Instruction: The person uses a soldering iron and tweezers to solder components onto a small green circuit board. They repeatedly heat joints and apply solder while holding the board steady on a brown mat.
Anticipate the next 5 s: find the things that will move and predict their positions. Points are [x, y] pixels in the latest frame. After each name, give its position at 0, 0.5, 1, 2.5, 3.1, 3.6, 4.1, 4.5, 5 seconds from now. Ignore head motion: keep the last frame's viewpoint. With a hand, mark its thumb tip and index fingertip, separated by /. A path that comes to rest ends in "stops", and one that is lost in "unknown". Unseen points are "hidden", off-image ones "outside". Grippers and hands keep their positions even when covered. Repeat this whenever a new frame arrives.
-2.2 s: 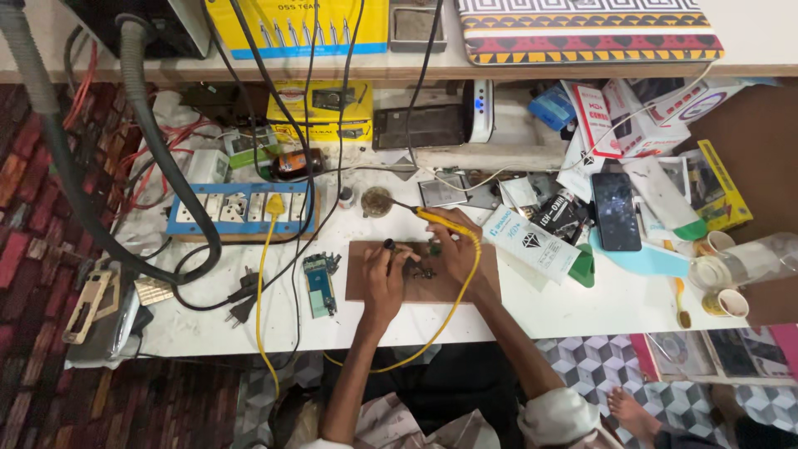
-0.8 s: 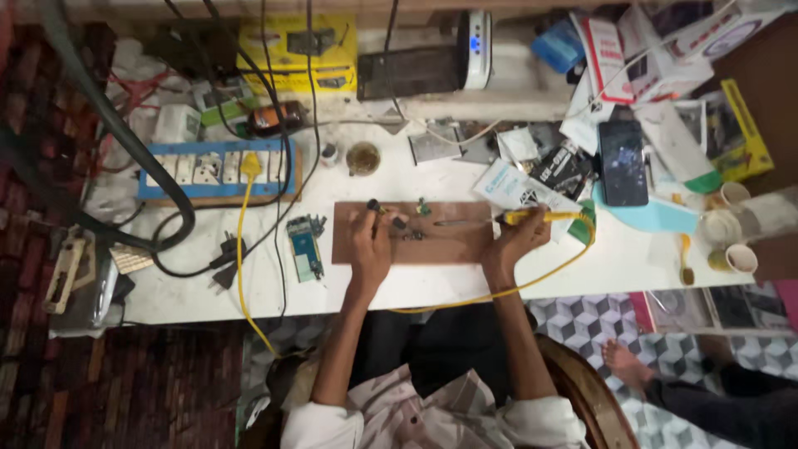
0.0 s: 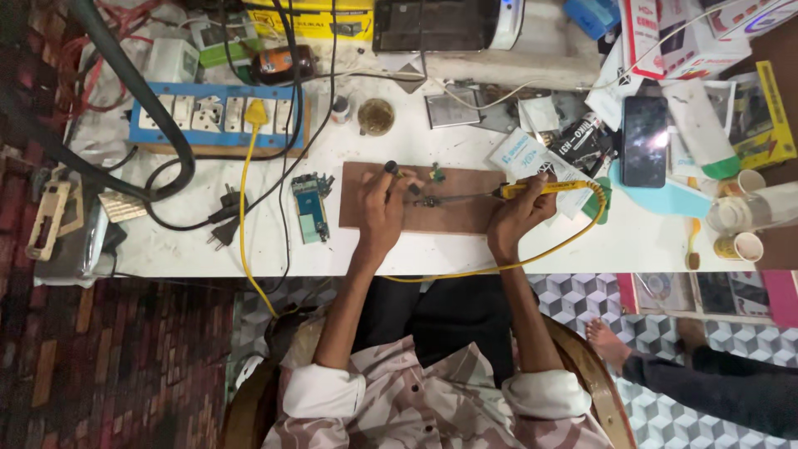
yellow soldering iron: [511, 191] [509, 197] [508, 197] [509, 196] [512, 198] [519, 198] [519, 206] [516, 208] [520, 202]
left hand: [405, 178]/[412, 180] [403, 178]/[412, 180] [401, 178]/[410, 178] [407, 180]/[413, 182] [398, 181]/[411, 181] [403, 186]/[417, 183] [387, 177]/[402, 175] stops
right hand: [545, 178]/[525, 187] [542, 181]/[524, 195] [540, 184]/[520, 192] [539, 184]/[518, 194] [544, 188]/[523, 196] [559, 193]/[531, 200] stops

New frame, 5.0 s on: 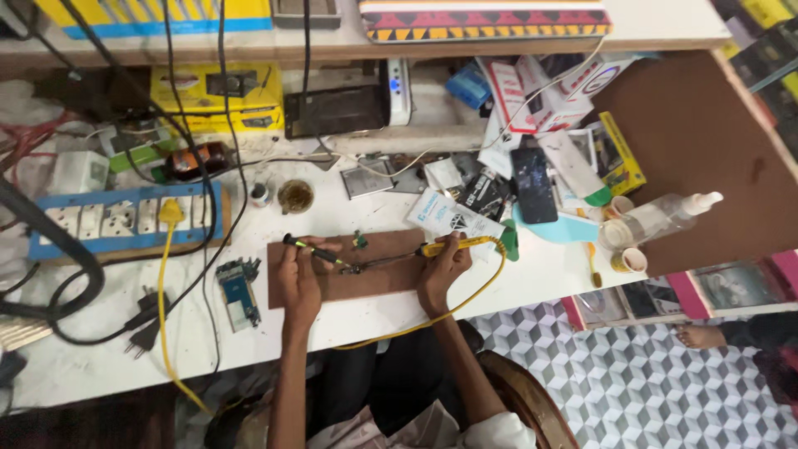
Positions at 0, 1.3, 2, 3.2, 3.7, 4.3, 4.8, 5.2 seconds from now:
yellow soldering iron: [431, 249] [428, 252] [429, 256] [396, 247] [368, 262] [365, 276] [368, 276] [372, 274]
left hand: [305, 248]/[322, 247] [298, 245]/[318, 246] [302, 242]/[322, 245] [318, 248]/[333, 255] [314, 248]/[330, 249] [317, 253]/[331, 252] stops
right hand: [458, 237]/[437, 248] [454, 244]/[438, 252] [460, 238]/[439, 250] [401, 230]/[403, 241] [360, 263]/[361, 262] [361, 281]/[374, 271] [357, 274]/[368, 276] [363, 274]/[377, 278]

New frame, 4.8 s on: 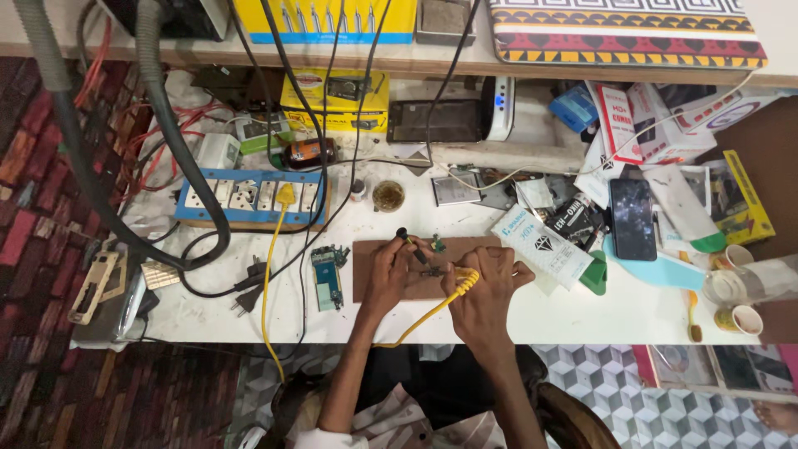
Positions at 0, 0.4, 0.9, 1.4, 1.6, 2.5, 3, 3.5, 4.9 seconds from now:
yellow soldering iron: [456, 272] [459, 271] [465, 271] [471, 267] [470, 270] [530, 269] [533, 251] [517, 263] [507, 224]
left hand: [409, 243]/[422, 245] [406, 245]/[420, 246] [402, 241]/[413, 241] [404, 241]/[418, 241] [402, 240]/[417, 240] [395, 236]/[411, 231] [396, 235]/[413, 234] [396, 239]/[414, 235] [404, 247]/[419, 238]
right hand: [446, 268]/[456, 272] [451, 269]/[463, 276] [466, 263]/[466, 269] [468, 256]/[477, 269] [465, 259]/[475, 273] [550, 273]/[544, 274] [569, 245]/[547, 248] [548, 261]/[528, 262] [537, 221]/[516, 224]

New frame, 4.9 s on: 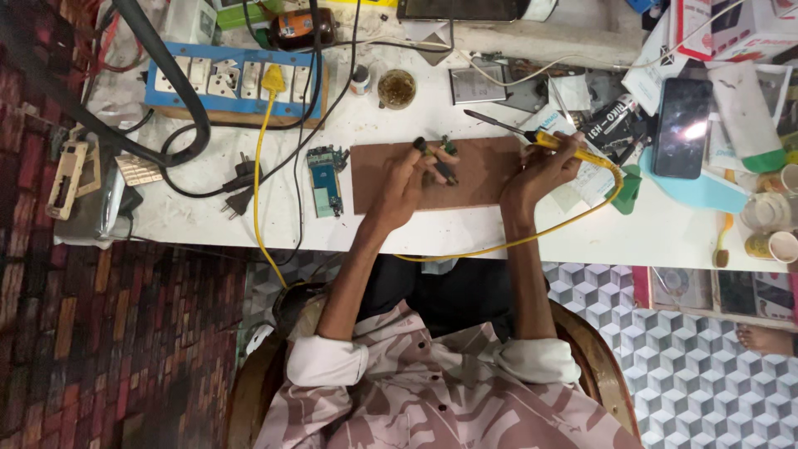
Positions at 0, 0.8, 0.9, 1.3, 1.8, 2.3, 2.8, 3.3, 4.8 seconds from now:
yellow soldering iron: [544, 140] [541, 143] [541, 143] [543, 127] [473, 92] [518, 109] [471, 124] [461, 113] [469, 123]
black and green precision screwdriver: [435, 160] [415, 149] [411, 147] [408, 148] [420, 145] [415, 151] [414, 154] [421, 153] [414, 154]
left hand: [424, 159]/[442, 150] [408, 139]/[423, 143] [402, 137]/[420, 140] [399, 136]/[418, 138] [413, 141]/[432, 143] [409, 139]/[430, 142] [409, 137]/[428, 142] [418, 142]/[430, 146] [404, 140]/[423, 145]
right hand: [582, 138]/[554, 140] [577, 138]/[551, 144] [577, 140]/[551, 142] [571, 128]/[546, 130] [482, 112]/[483, 97] [532, 106]/[529, 115] [480, 121]/[482, 120] [465, 125]/[469, 102] [473, 135]/[477, 116]

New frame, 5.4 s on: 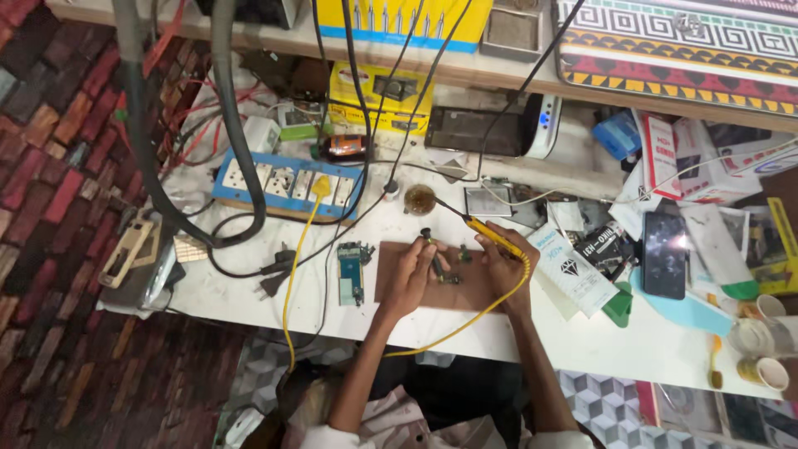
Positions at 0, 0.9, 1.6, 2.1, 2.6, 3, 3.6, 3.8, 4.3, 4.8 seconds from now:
yellow soldering iron: [478, 226] [470, 222] [467, 221] [466, 226] [475, 227] [545, 278] [534, 270] [536, 268] [528, 277] [527, 273]
black and green precision screwdriver: [434, 254] [435, 249] [434, 248] [433, 254] [428, 254] [434, 252] [415, 242] [409, 236] [425, 242] [430, 244]
left hand: [431, 246]/[444, 249] [434, 240]/[445, 245] [434, 241]/[444, 247] [432, 244]/[443, 248] [419, 237]/[436, 242] [428, 243]/[441, 245] [402, 227]/[421, 229] [395, 226]/[414, 227] [419, 232]/[435, 235] [426, 236]/[439, 238]
right hand: [478, 236]/[485, 222] [478, 236]/[477, 222] [477, 237]/[473, 220] [478, 236]/[473, 220] [484, 238]/[481, 225] [580, 297]/[561, 281] [568, 257]/[554, 263] [570, 262]/[554, 264] [554, 268]/[551, 264] [561, 268]/[545, 264]

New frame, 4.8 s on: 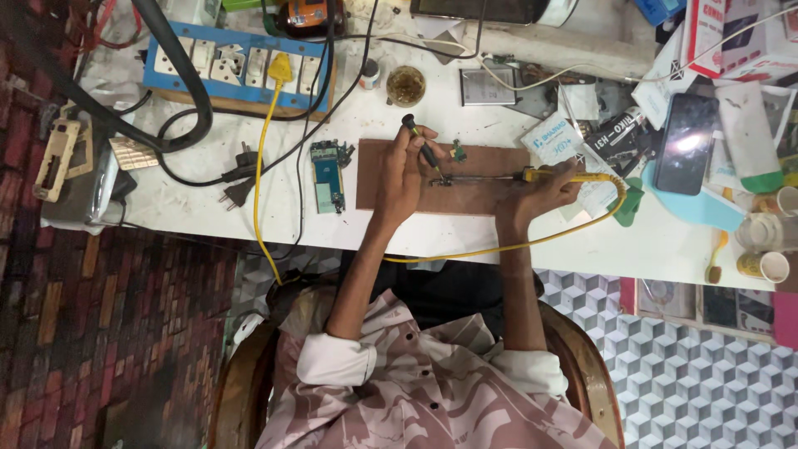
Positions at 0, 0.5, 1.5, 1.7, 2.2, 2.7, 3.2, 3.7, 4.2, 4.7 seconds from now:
yellow soldering iron: [534, 176] [535, 178] [515, 165] [513, 161] [500, 155] [500, 164] [496, 160] [496, 150] [496, 156] [503, 156]
left hand: [419, 136]/[435, 138] [420, 151]/[437, 140] [427, 145]/[436, 150] [420, 150]/[436, 151] [417, 162]/[436, 148] [415, 166]/[432, 147] [413, 162]/[431, 146] [414, 165]/[432, 147] [410, 163]/[422, 144] [415, 157]/[431, 145]
right hand: [574, 169]/[555, 164] [577, 166]/[556, 174] [546, 134]/[532, 159] [533, 133]/[527, 156] [503, 139]/[504, 135] [504, 148]/[507, 147] [504, 137]/[506, 154] [486, 143]/[494, 137] [497, 139]/[499, 138] [514, 139]/[515, 149]

